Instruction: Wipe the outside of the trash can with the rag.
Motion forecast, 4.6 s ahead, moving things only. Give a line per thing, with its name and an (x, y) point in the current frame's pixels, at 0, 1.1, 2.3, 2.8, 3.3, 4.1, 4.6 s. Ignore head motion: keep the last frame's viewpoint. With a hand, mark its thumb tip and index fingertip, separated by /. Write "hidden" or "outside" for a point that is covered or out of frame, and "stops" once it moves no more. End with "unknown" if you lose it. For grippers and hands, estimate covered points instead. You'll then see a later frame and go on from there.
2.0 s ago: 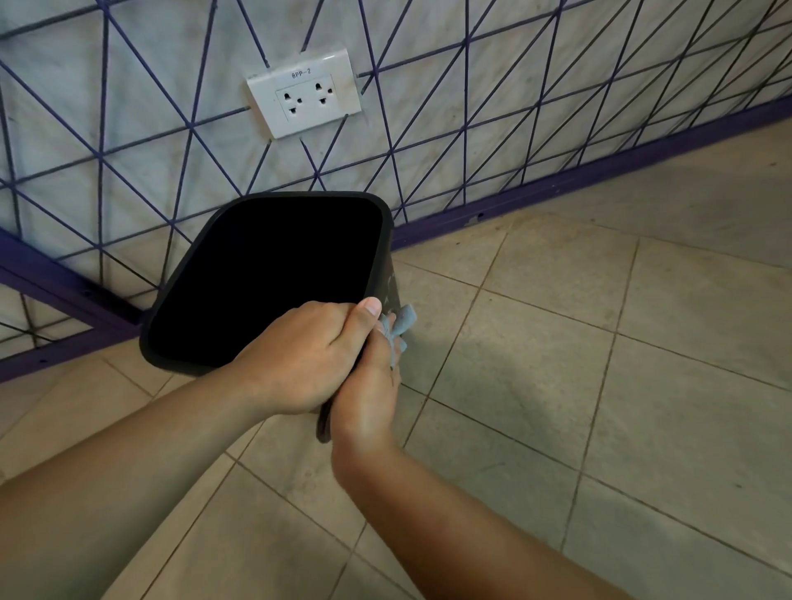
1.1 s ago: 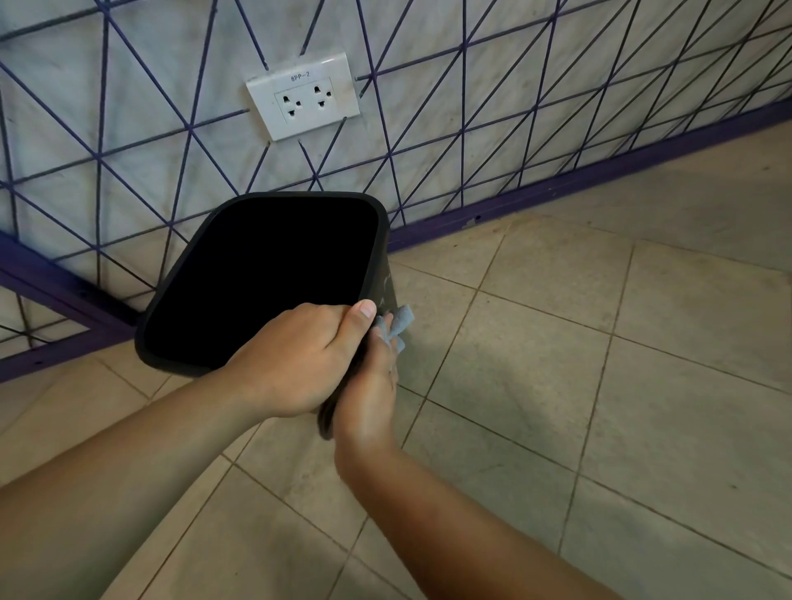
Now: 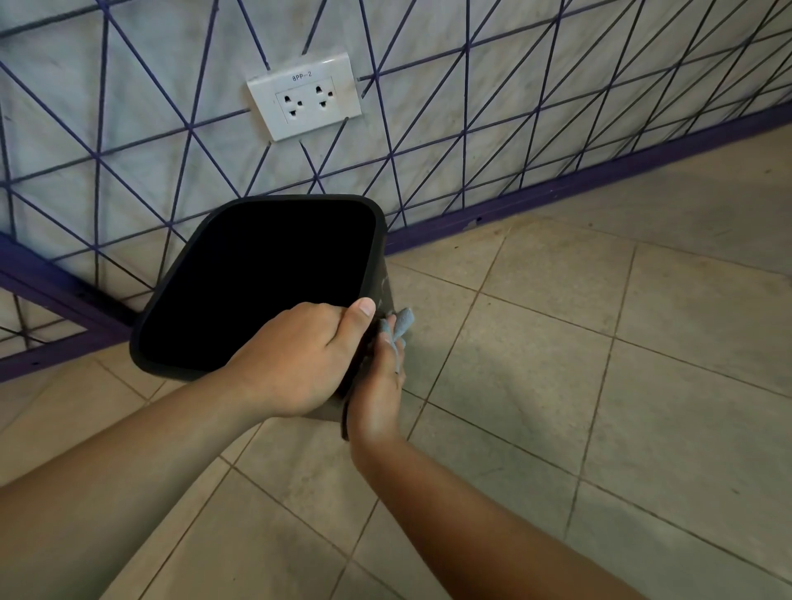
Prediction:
black plastic trash can: (270, 291) (268, 289) (259, 308) stops
blue-gray rag: (396, 329) (387, 327) (400, 335) (387, 262) (385, 281) stops
left hand: (371, 294)/(375, 360) (370, 291)/(367, 356) (358, 304)/(362, 304) (362, 316)/(381, 296) (364, 317)/(386, 301) (364, 312)/(391, 302) (363, 307)/(394, 301)
right hand: (380, 329)/(383, 306) (374, 326)/(377, 300) (380, 339)/(394, 301) (391, 269)/(370, 255) (384, 288)/(395, 256) (364, 299)/(376, 259) (380, 295)/(386, 263)

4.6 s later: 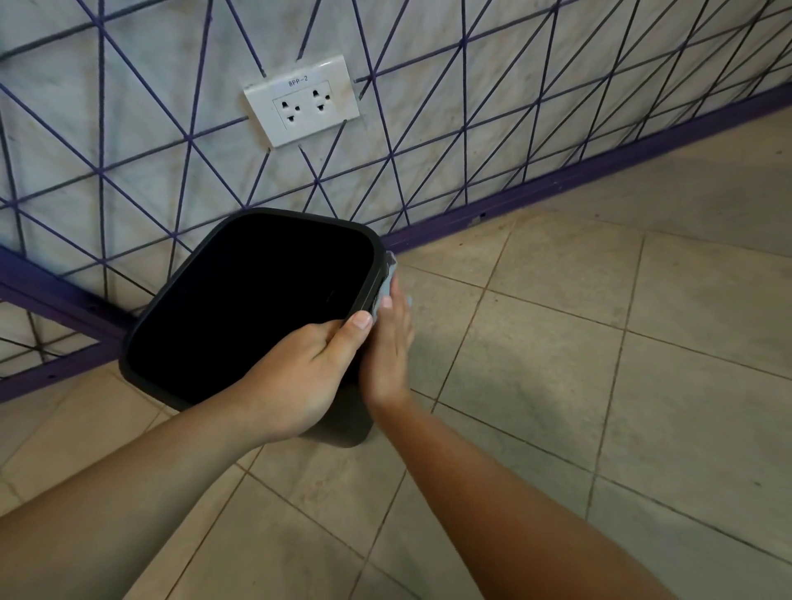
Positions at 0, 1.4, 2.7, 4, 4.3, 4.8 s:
black plastic trash can: (265, 315) (273, 309) (276, 304) (283, 299) stops
left hand: (369, 313)/(400, 305) (363, 308)/(385, 295) (365, 304)/(388, 298) (369, 304)/(387, 311) (368, 303)/(390, 319) (369, 304)/(388, 310)
right hand: (385, 299)/(391, 265) (385, 296)/(400, 267) (394, 292)/(404, 263) (394, 293)/(408, 264) (383, 308)/(404, 276) (409, 288)/(405, 267)

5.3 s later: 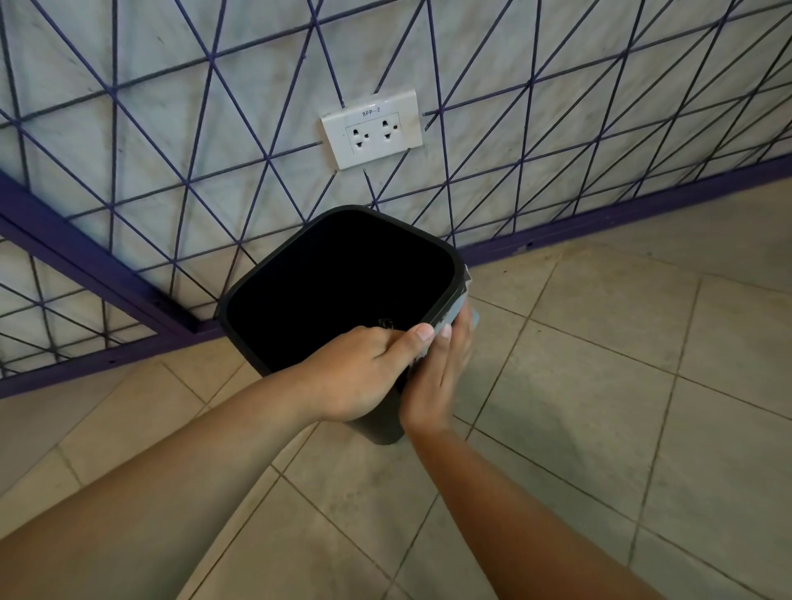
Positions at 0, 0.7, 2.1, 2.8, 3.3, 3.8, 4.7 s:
blue-gray rag: (452, 313) (447, 321) (457, 332) (436, 372) (448, 336) (440, 342) (456, 349)
left hand: (429, 325)/(444, 339) (430, 325)/(444, 339) (433, 335)/(396, 373) (395, 378)/(352, 403) (399, 373)/(357, 406) stops
right hand: (449, 322)/(453, 289) (459, 316)/(462, 293) (463, 339)/(457, 338) (460, 339)/(458, 350) (443, 335)/(442, 328) (452, 330)/(436, 328) (445, 345)/(439, 349)

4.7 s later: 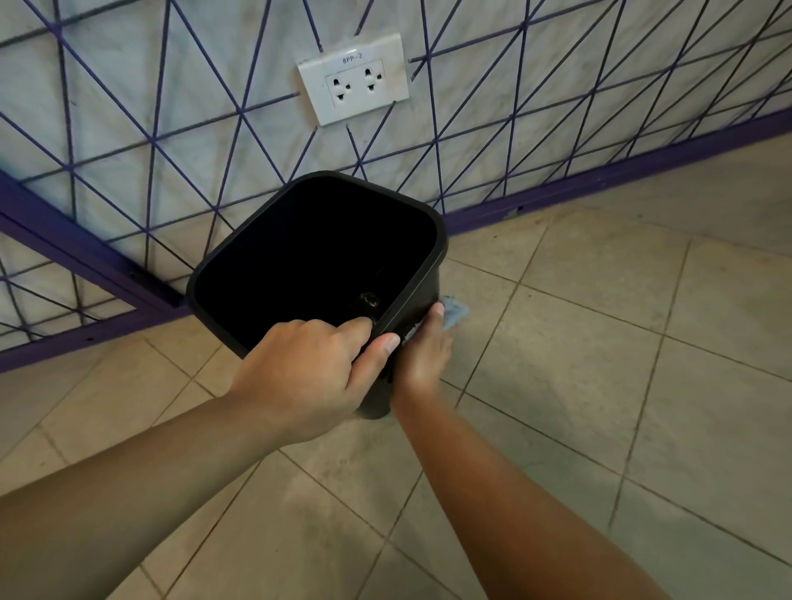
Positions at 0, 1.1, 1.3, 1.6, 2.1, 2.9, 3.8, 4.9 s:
blue-gray rag: (447, 314) (459, 303) (454, 317) (454, 316) (452, 315) (455, 304) stops
right hand: (436, 311)/(430, 315) (446, 299)/(432, 315) (451, 313)/(443, 323) (449, 311)/(441, 322) (440, 304)/(436, 315) (445, 296)/(433, 306) (445, 302)/(436, 313) (453, 309)/(445, 318)

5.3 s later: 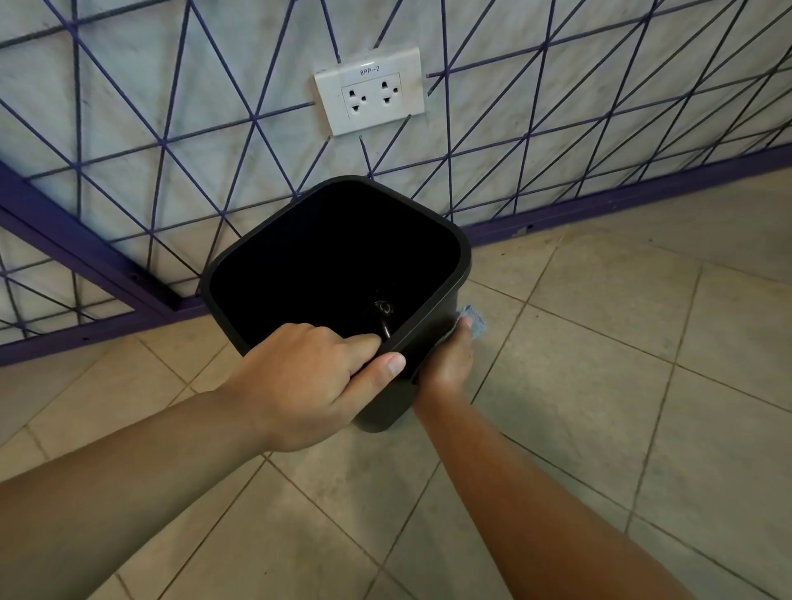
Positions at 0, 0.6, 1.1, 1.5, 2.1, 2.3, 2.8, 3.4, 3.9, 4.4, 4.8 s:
black plastic trash can: (344, 292) (347, 289) (345, 289) (353, 289) (338, 300) (322, 317) (313, 333) (321, 326) (317, 327) stops
blue-gray rag: (465, 323) (468, 316) (468, 325) (467, 332) (492, 380) (498, 381) (422, 405) (408, 391) (410, 396) (410, 396) (417, 382)
left hand: (400, 356)/(349, 388) (402, 355)/(350, 386) (401, 355)/(353, 386) (393, 353)/(341, 382) (441, 313)/(439, 278) (402, 369)/(399, 373) (414, 350)/(386, 403) (409, 352)/(367, 414) (408, 353)/(365, 409) (408, 353)/(367, 412) (406, 352)/(374, 412)
right hand: (463, 324)/(451, 332) (464, 317)/(451, 326) (453, 319)/(442, 330) (469, 328)/(446, 336) (508, 358)/(484, 355) (518, 359)/(491, 348) (436, 386)/(421, 394) (402, 385)/(396, 383) (411, 392)/(399, 389) (416, 392)/(413, 393) (409, 378)/(399, 381)

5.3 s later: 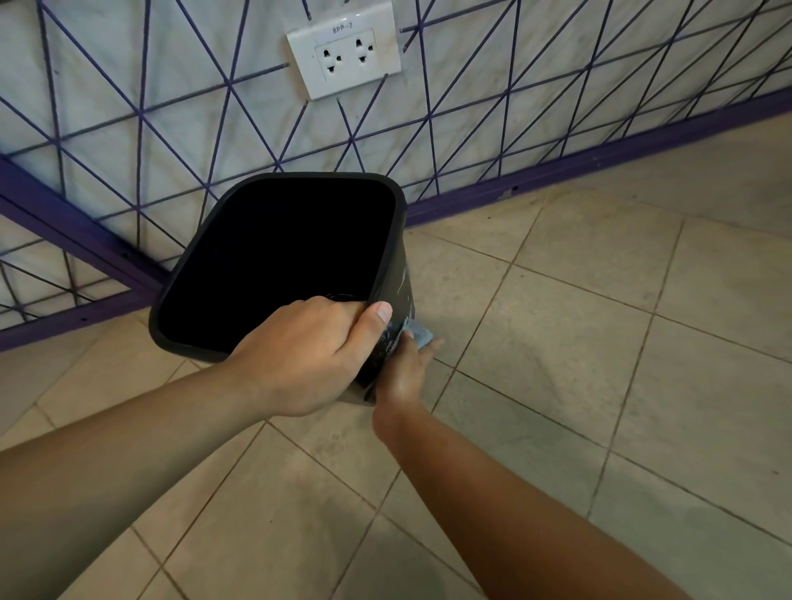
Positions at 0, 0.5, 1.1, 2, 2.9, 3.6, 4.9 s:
blue-gray rag: (412, 335) (407, 332) (408, 335) (407, 341) (408, 335) (409, 340) (402, 288)
left hand: (386, 299)/(361, 357) (386, 298)/(359, 356) (388, 295)/(358, 355) (387, 292)/(357, 351) (387, 291)/(358, 350) (387, 290)/(357, 348) (377, 267)/(363, 334)
right hand: (408, 332)/(429, 329) (401, 337)/(401, 335) (398, 337)/(399, 336) (399, 343)/(393, 343) (394, 334)/(380, 340) (403, 339)/(389, 339) (402, 289)/(399, 283)

